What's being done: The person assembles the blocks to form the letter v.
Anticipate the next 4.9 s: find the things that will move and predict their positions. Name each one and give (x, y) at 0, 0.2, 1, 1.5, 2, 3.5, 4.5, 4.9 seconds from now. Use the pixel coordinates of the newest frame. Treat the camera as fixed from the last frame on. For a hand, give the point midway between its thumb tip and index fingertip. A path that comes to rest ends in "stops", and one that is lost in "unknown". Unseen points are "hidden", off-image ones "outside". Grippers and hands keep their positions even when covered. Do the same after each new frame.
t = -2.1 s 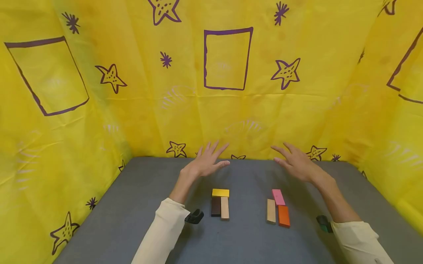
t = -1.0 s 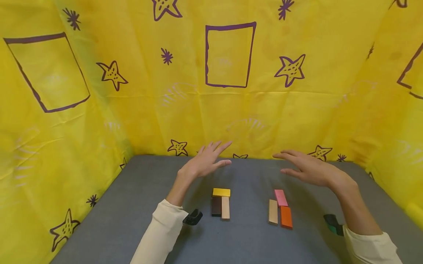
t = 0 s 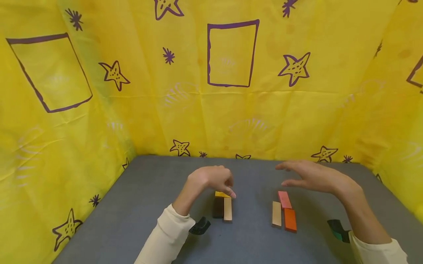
plain wooden block: (228, 210) (228, 210) (228, 212) (229, 212) (229, 212) (232, 212) (236, 212) (240, 213)
plain wooden block: (276, 214) (276, 214) (277, 214) (276, 214) (275, 214) (274, 214) (272, 214) (267, 215)
left hand: (229, 197) (224, 206) (225, 211) (225, 215) (227, 217) (229, 217) (233, 216) (237, 218)
right hand: (276, 180) (278, 189) (278, 218) (277, 220) (276, 220) (273, 218) (271, 218) (266, 220)

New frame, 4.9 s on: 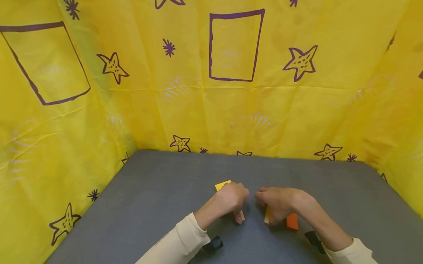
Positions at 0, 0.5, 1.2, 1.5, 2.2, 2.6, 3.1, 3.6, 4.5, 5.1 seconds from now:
left hand: (237, 216) (241, 218) (249, 219) (249, 219) (245, 217) (243, 229) (240, 236) stops
right hand: (266, 218) (260, 218) (259, 223) (260, 224) (257, 220) (265, 222) (272, 237) (272, 242) stops

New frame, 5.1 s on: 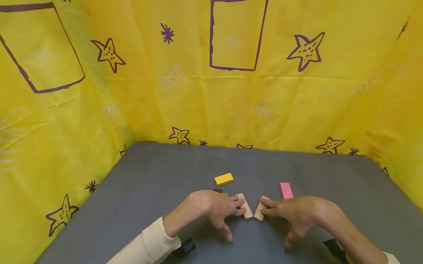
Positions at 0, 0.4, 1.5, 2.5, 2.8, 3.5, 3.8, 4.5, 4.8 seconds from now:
right hand: (271, 234) (271, 234) (269, 233) (270, 233) (269, 226) (277, 195) (280, 193) (285, 199) (284, 199)

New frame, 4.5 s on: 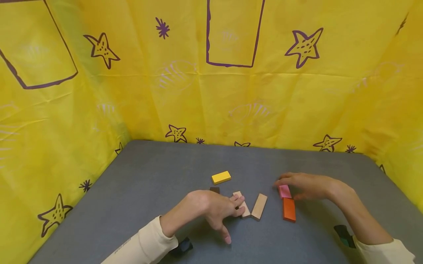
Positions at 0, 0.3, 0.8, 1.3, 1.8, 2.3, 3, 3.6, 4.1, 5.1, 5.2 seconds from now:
pink block: (284, 191) (284, 191) (285, 191) (284, 191) (285, 191) (285, 190) (283, 184) (278, 181) (272, 180) (267, 187) (267, 187)
right hand: (282, 197) (281, 197) (280, 196) (279, 196) (280, 198) (282, 197) (281, 188) (276, 183) (270, 184) (263, 191) (263, 191)

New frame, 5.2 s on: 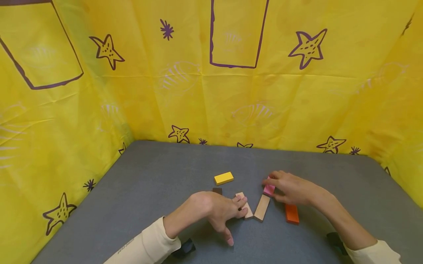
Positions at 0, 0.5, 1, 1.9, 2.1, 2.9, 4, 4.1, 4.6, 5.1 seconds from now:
right hand: (266, 193) (268, 191) (269, 192) (268, 194) (268, 194) (268, 195) (274, 190) (280, 189) (294, 183) (304, 185)

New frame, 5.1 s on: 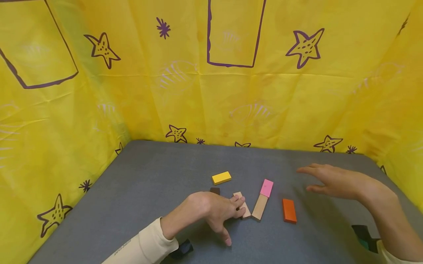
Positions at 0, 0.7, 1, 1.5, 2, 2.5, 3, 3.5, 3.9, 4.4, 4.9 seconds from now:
orange block: (290, 210) (290, 210) (289, 210) (287, 210) (287, 210) (287, 204) (287, 186) (282, 173) (279, 169) (274, 166) (273, 166)
right hand: (301, 184) (289, 208) unknown

